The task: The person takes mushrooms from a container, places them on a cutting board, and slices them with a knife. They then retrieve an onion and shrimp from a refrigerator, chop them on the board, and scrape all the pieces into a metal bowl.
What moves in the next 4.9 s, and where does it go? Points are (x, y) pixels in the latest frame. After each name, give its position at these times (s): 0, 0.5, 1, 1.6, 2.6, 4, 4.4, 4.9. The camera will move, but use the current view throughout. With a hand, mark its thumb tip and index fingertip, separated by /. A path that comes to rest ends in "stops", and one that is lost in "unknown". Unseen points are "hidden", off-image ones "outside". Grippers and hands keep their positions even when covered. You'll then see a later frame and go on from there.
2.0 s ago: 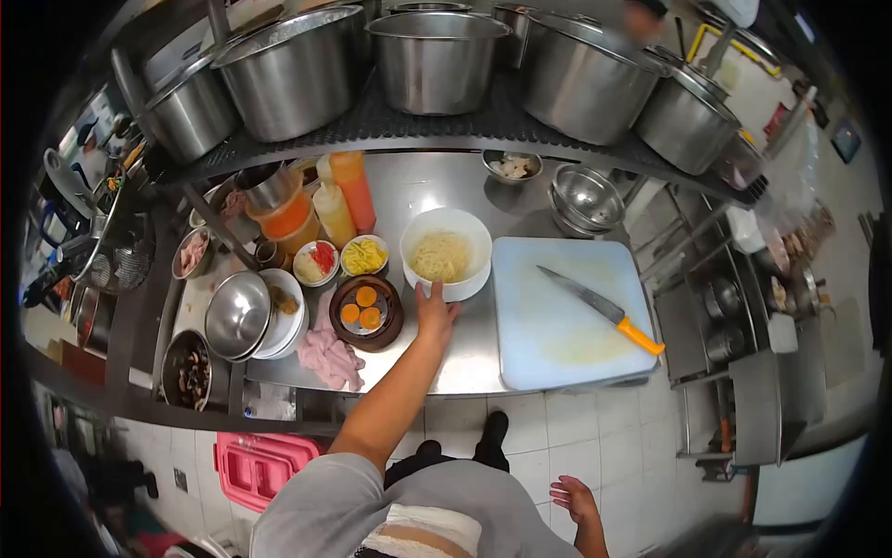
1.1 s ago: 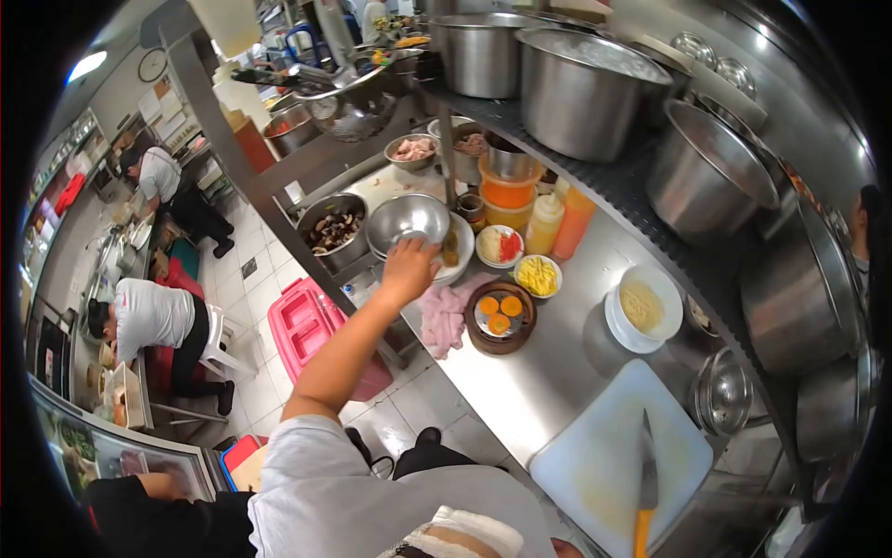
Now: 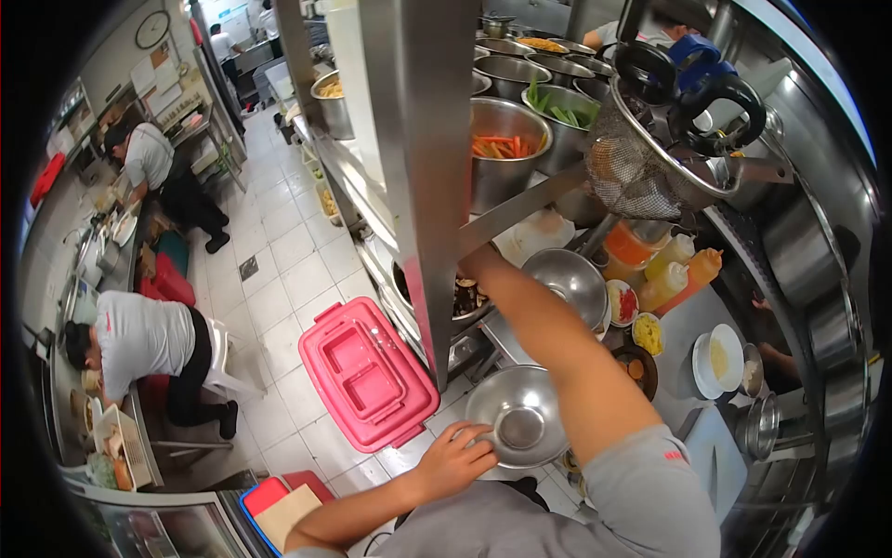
steel mixing bowl: (519, 416) (476, 414) (493, 422) (483, 423) (649, 457) (656, 447) stops
knife with orange handle: (715, 477) (715, 477) (715, 477) (715, 477) (715, 477) (715, 477) (715, 477) (707, 494)
left hand: (485, 463)/(489, 459) (460, 459)/(462, 456) (470, 465)/(474, 463) (461, 461)/(466, 459) (628, 488)/(631, 489) (656, 524)/(661, 520) (677, 526)/(684, 519) (695, 518)/(705, 513)
right hand: (444, 247)/(441, 244) (457, 246)/(448, 238) (447, 238)/(456, 240) (425, 259)/(424, 251) (675, 484)/(687, 472) unknown

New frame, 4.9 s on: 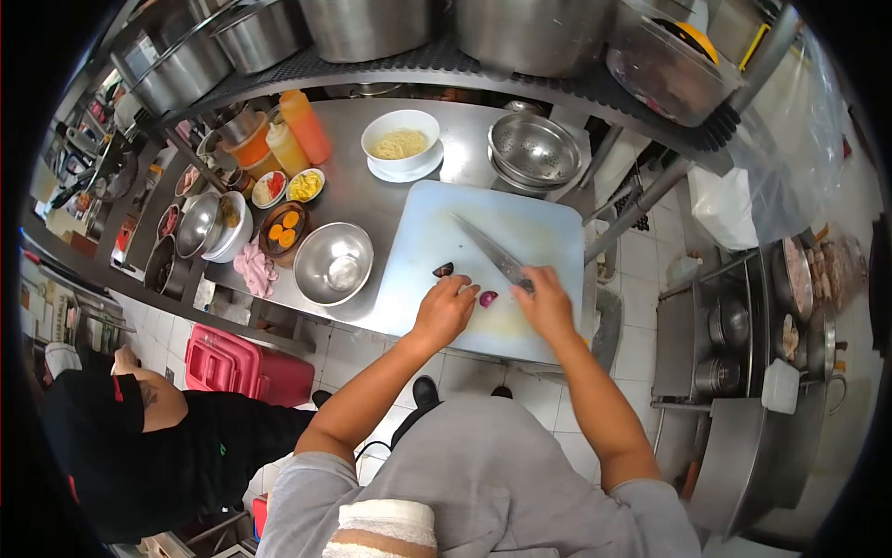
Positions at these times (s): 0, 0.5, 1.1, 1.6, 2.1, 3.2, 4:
knife with orange handle: (509, 266) (559, 323) (586, 382) (537, 338) (613, 395) (555, 348) (530, 331)
small red onion: (488, 299) (479, 294) (437, 311) (434, 312) (490, 312) (512, 294) (519, 290)
left hand: (472, 304)/(478, 289) (473, 294)/(479, 283) (433, 320)/(436, 309) (429, 322)/(432, 315) (472, 318)/(478, 312) (497, 302)/(505, 299) (499, 301)/(504, 296)
right hand: (515, 293)/(524, 272) (585, 379)/(587, 356) (578, 402)/(590, 381) (543, 400)/(551, 375) (609, 415)/(608, 407) (577, 384)/(592, 378) (549, 367)/(564, 365)

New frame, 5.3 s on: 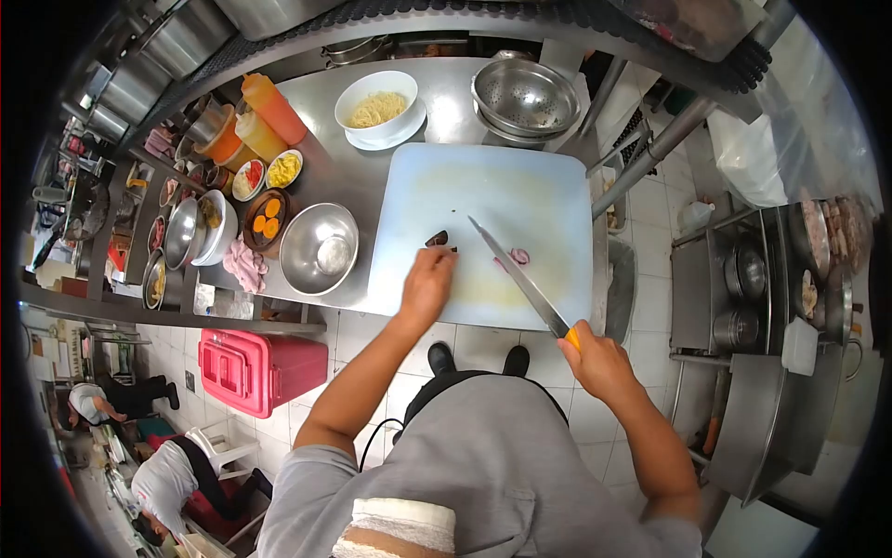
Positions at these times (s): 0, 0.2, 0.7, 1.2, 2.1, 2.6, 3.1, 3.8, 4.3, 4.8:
knife with orange handle: (532, 294) (531, 309) (545, 298) (537, 284) (539, 302) (526, 314) (551, 296) (529, 290) (533, 290) (538, 309)
dark mushroom piece: (447, 251) (450, 251) (504, 263) (507, 264) (508, 266) (531, 260) stops
dark mushroom piece: (436, 239) (436, 239) (436, 239) (436, 239) (436, 239) (441, 235) (507, 272) stops
left hand: (450, 265)/(454, 255) (443, 260)/(448, 251) (497, 272)/(500, 262) (495, 270)/(502, 261) (492, 270)/(498, 260) (439, 245)/(440, 233) (497, 274)/(506, 267) (496, 275)/(502, 268) stops
right hand: (559, 344)/(579, 339) (558, 352)/(577, 346) (571, 348)/(590, 341) (565, 333)/(581, 328) (565, 347)/(582, 342) (559, 358)/(577, 352) (582, 348)/(600, 340) (557, 337)/(574, 333) (564, 339)/(582, 334) (569, 356)/(586, 351)

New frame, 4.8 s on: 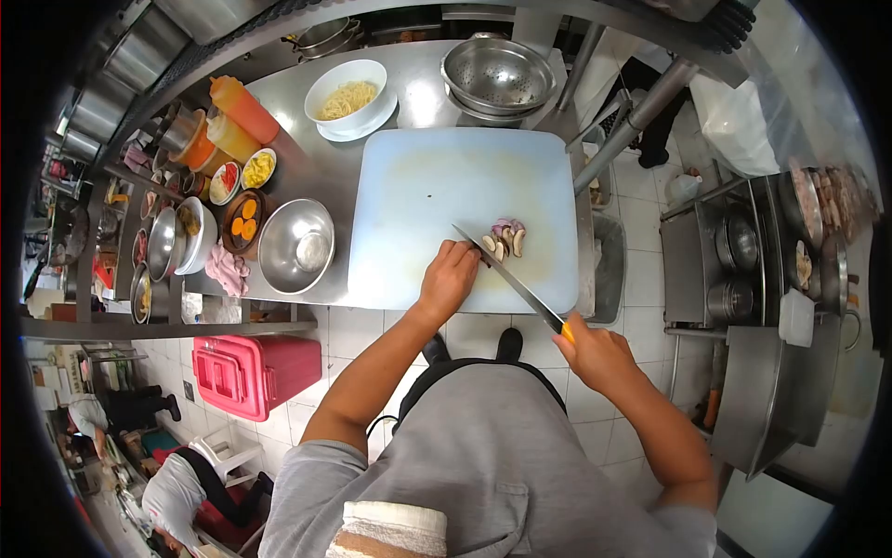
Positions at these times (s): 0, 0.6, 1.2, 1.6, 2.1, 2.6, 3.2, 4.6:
knife with orange handle: (521, 292) (539, 278) (591, 321) (601, 318) (602, 318) (583, 310) (584, 319) (509, 235)
left hand: (473, 262)/(478, 252) (461, 266)/(472, 254) (499, 287)/(509, 249) (535, 317)/(556, 275) (525, 311)/(542, 270) (510, 285)/(517, 250) (509, 245)/(522, 242) (493, 249)/(492, 233)
right hand: (557, 339)/(575, 333) (580, 329)/(580, 303) (635, 375)/(638, 344) (621, 364)/(629, 335) (627, 364)/(631, 337) (602, 349)/(605, 321) (611, 364)/(614, 334) (529, 280)/(546, 273)

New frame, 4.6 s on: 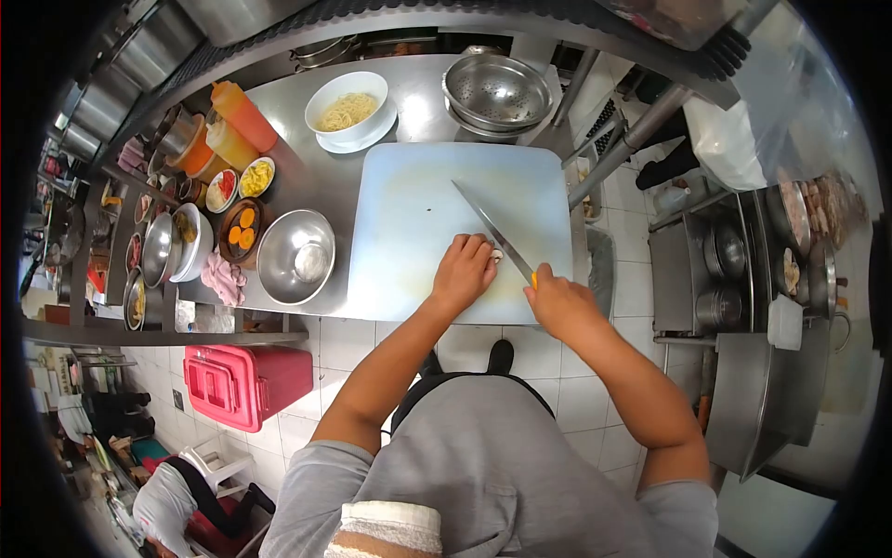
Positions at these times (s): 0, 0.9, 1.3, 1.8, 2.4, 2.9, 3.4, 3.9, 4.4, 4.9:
knife with orange handle: (507, 248) (499, 246) (491, 242) (490, 248) (488, 248) (489, 260) (488, 260) (476, 251) (474, 257) (476, 268)
left hand: (491, 262)/(491, 247) (486, 256)/(488, 247) (485, 253)/(485, 244) (480, 258)/(481, 249) (480, 261)/(482, 250) (473, 262)/(473, 254) (467, 263)/(467, 253) (462, 270)/(465, 259) (458, 276)/(461, 262) (456, 277)/(459, 263)
right hand: (527, 292)/(543, 285) (519, 290)/(538, 281) (514, 285)/(532, 280) (511, 295)/(528, 286) (507, 299)/(526, 293) (507, 307)/(527, 296) (502, 301)/(522, 291) (493, 301)/(513, 292) (490, 310)/(509, 302) (486, 312)/(507, 302)

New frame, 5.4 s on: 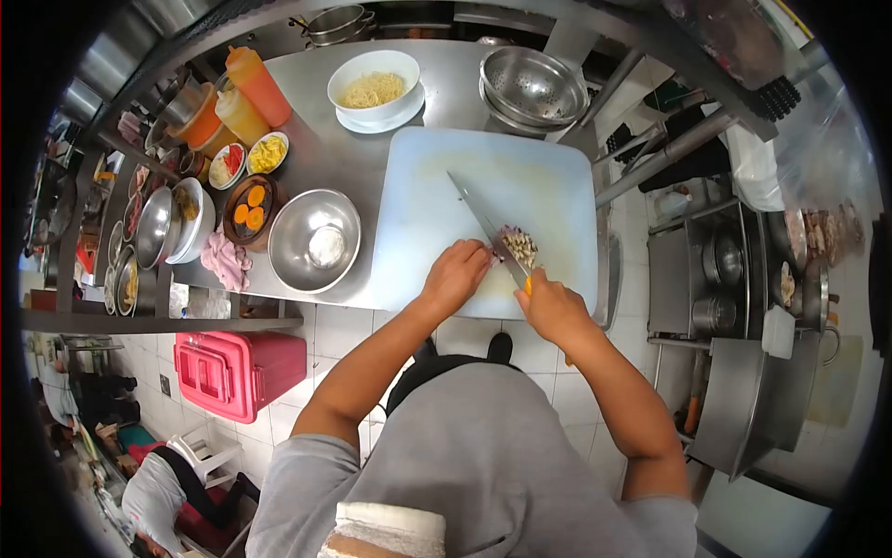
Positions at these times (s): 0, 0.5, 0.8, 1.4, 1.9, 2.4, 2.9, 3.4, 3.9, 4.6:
knife with orange handle: (503, 251) (503, 250) (502, 252) (492, 248) (489, 253) (491, 257) (521, 244) (522, 239) (519, 233) (509, 254)
left hand: (486, 269)/(489, 258) (483, 261)/(487, 254) (475, 265)/(485, 256) (474, 258)/(480, 251) (473, 256)/(475, 253) (469, 258)/(470, 253) (472, 234)/(492, 209) (472, 235)/(492, 207) (464, 228)/(489, 199) (462, 251)/(489, 223)
right hand: (518, 294)/(537, 287) (525, 301)/(543, 290) (522, 302)/(541, 293) (512, 301)/(531, 293) (503, 305)/(524, 297) (511, 306)/(528, 296) (553, 281)/(567, 265) (557, 269)/(569, 251) (553, 268)/(566, 254) (539, 298)/(554, 287)

